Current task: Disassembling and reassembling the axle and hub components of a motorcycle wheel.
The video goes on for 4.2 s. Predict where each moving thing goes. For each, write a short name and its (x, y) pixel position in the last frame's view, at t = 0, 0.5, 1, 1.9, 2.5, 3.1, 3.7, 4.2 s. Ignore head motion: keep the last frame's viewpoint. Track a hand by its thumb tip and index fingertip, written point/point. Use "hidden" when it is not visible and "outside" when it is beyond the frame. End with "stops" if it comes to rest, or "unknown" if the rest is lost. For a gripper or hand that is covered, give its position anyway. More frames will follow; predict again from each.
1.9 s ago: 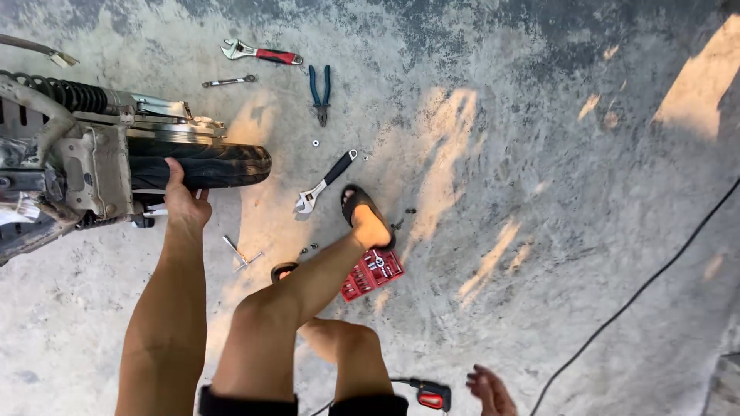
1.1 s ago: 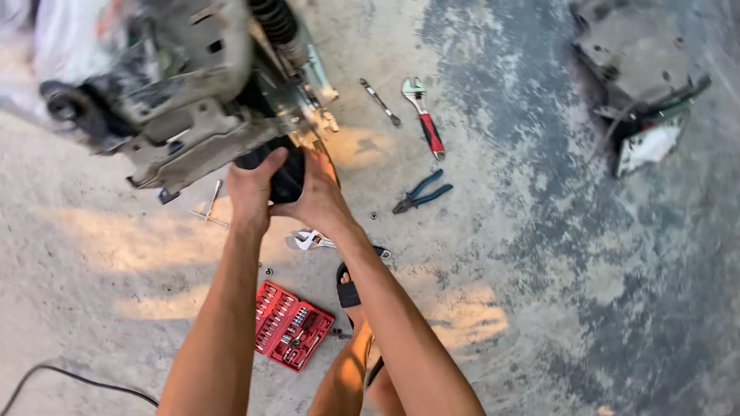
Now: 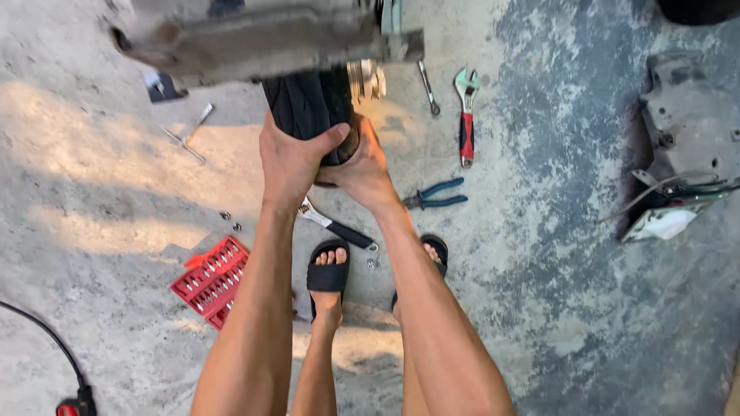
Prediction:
motorcycle wheel with black tire: (310, 110) (309, 101) (314, 116) (312, 94) (296, 69) (305, 117) (313, 107) (322, 98)
left hand: (341, 128)/(303, 94) (339, 136)/(308, 107) (346, 154)/(319, 128) (351, 160)/(311, 115) (336, 169)/(305, 133) (330, 145)/(310, 128) (355, 198)/(333, 170) (360, 171)/(321, 126)
right hand: (307, 168)/(344, 112) (373, 154)/(379, 114) (403, 62)/(402, 36) (395, 60)/(401, 37) (396, 56)/(399, 37) (380, 46)/(374, 36) (379, 82)/(373, 79) (396, 72)/(395, 62)

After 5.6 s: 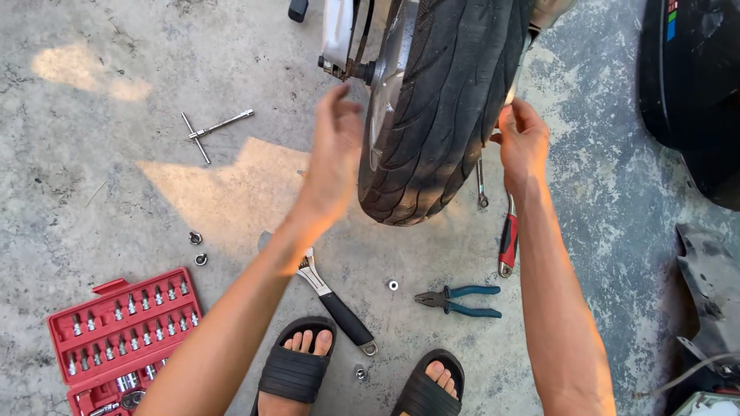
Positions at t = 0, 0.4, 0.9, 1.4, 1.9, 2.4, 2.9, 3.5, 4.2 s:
left hand: (362, 124)/(348, 92) (322, 55)/(332, 49) (323, 62)/(331, 58) (326, 66)/(327, 57) (322, 67)/(325, 48) (318, 66)/(326, 43) (321, 66)/(327, 51) (322, 53)/(324, 69) (442, 157)/(395, 100)
right hand: (505, 106)/(500, 96) (512, 111)/(505, 104) (492, 116)/(498, 101) (491, 117)/(497, 103) (491, 114)/(497, 103) (498, 115)/(502, 100) (528, 128)/(540, 110) (494, 138)/(496, 116) (464, 172)/(442, 130)

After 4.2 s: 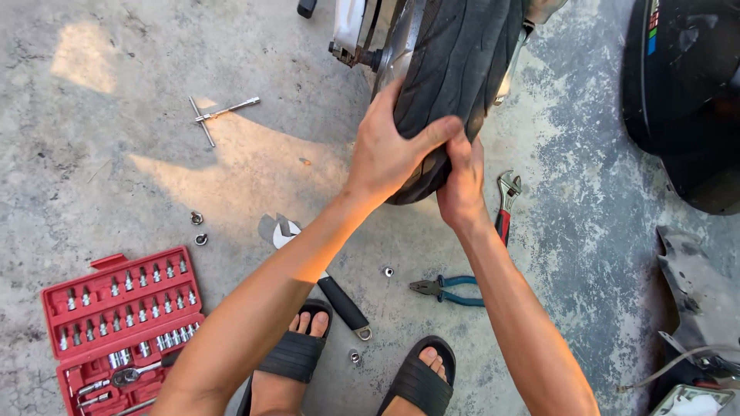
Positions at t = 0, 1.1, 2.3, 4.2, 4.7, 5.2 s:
motorcycle wheel with black tire: (449, 81) (437, 93) (414, 89) (357, 96) stops
left hand: (447, 122)/(404, 77) (499, 127)/(447, 57) (482, 118)/(454, 56) (356, 156)/(378, 121) unknown
right hand: (465, 141)/(445, 110) (497, 103)/(497, 90) (438, 158)/(451, 133) (528, 170)/(553, 170) (530, 169)/(554, 166) (505, 99)/(489, 98)

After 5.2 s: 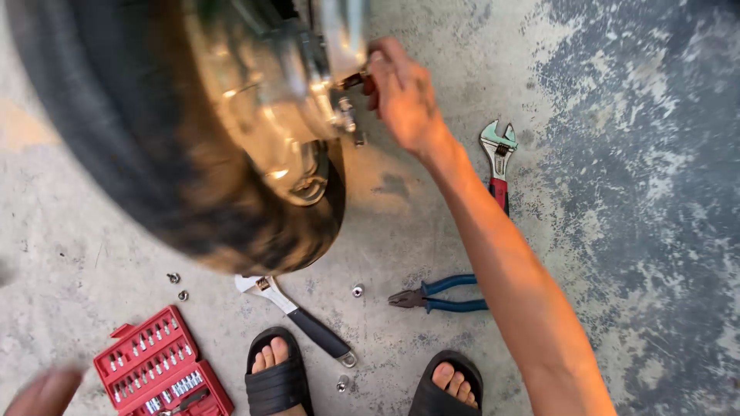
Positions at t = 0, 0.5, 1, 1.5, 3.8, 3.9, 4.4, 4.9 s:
motorcycle wheel with black tire: (197, 121) (197, 121) (197, 121) (197, 121) (197, 121) (197, 121) (197, 121) (229, 94)
black-handled adjustable wrench: (295, 313) (290, 317) (272, 322) (266, 348) (405, 3) (494, 22) (374, 244) (374, 244)
left hand: (166, 323)/(119, 241) (299, 304)/(280, 316) (281, 313)/(286, 330) (206, 333)/(220, 222) outside (398, 28)/(414, 88) (368, 270)/(358, 254) (200, 228)/(175, 172)
right hand: (378, 54)/(368, 57) (389, 61)/(387, 66) (546, 199)/(550, 174) (587, 232)/(603, 216) (580, 226)/(594, 217) (581, 225)/(595, 217) (529, 224)/(531, 208) (267, 232)/(251, 201)

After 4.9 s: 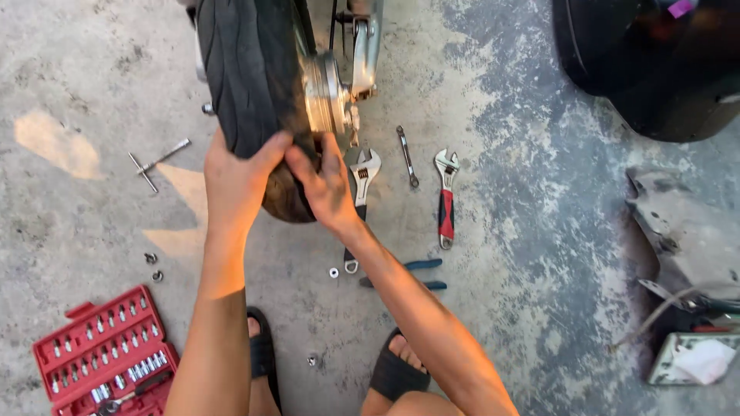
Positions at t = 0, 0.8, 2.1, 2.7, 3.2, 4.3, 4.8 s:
motorcycle wheel with black tire: (266, 92) (277, 76) (294, 66) (276, 94) (264, 88) (246, 133) (246, 133)
left hand: (284, 135)/(261, 110) (272, 81)/(249, 72) (268, 84)/(243, 68) (254, 82)/(230, 49) (264, 82)/(237, 49) (220, 320)/(210, 302) (237, 330)/(268, 314)
right hand: (299, 171)/(291, 149) (323, 110)/(316, 119) (359, 125)/(337, 134) (309, 116)/(298, 129) (383, 92)/(375, 110) (446, 154)/(461, 143) (476, 213)/(488, 207)

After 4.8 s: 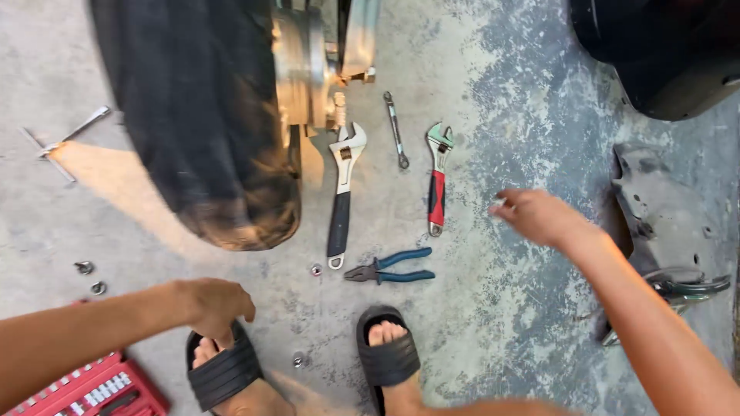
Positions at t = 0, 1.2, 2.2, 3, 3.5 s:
blue-handled pliers: (387, 269) (392, 275) (371, 159) (363, 148) (364, 148)
left hand: (223, 349)/(255, 319) (352, 342)/(347, 342) (373, 201)/(374, 196) (352, 194)/(354, 187) (364, 175)/(370, 153)
right hand: (488, 209)/(497, 196) (402, 271)/(401, 258) (383, 181)/(393, 172) (372, 165)/(391, 166) (422, 156)/(416, 156)

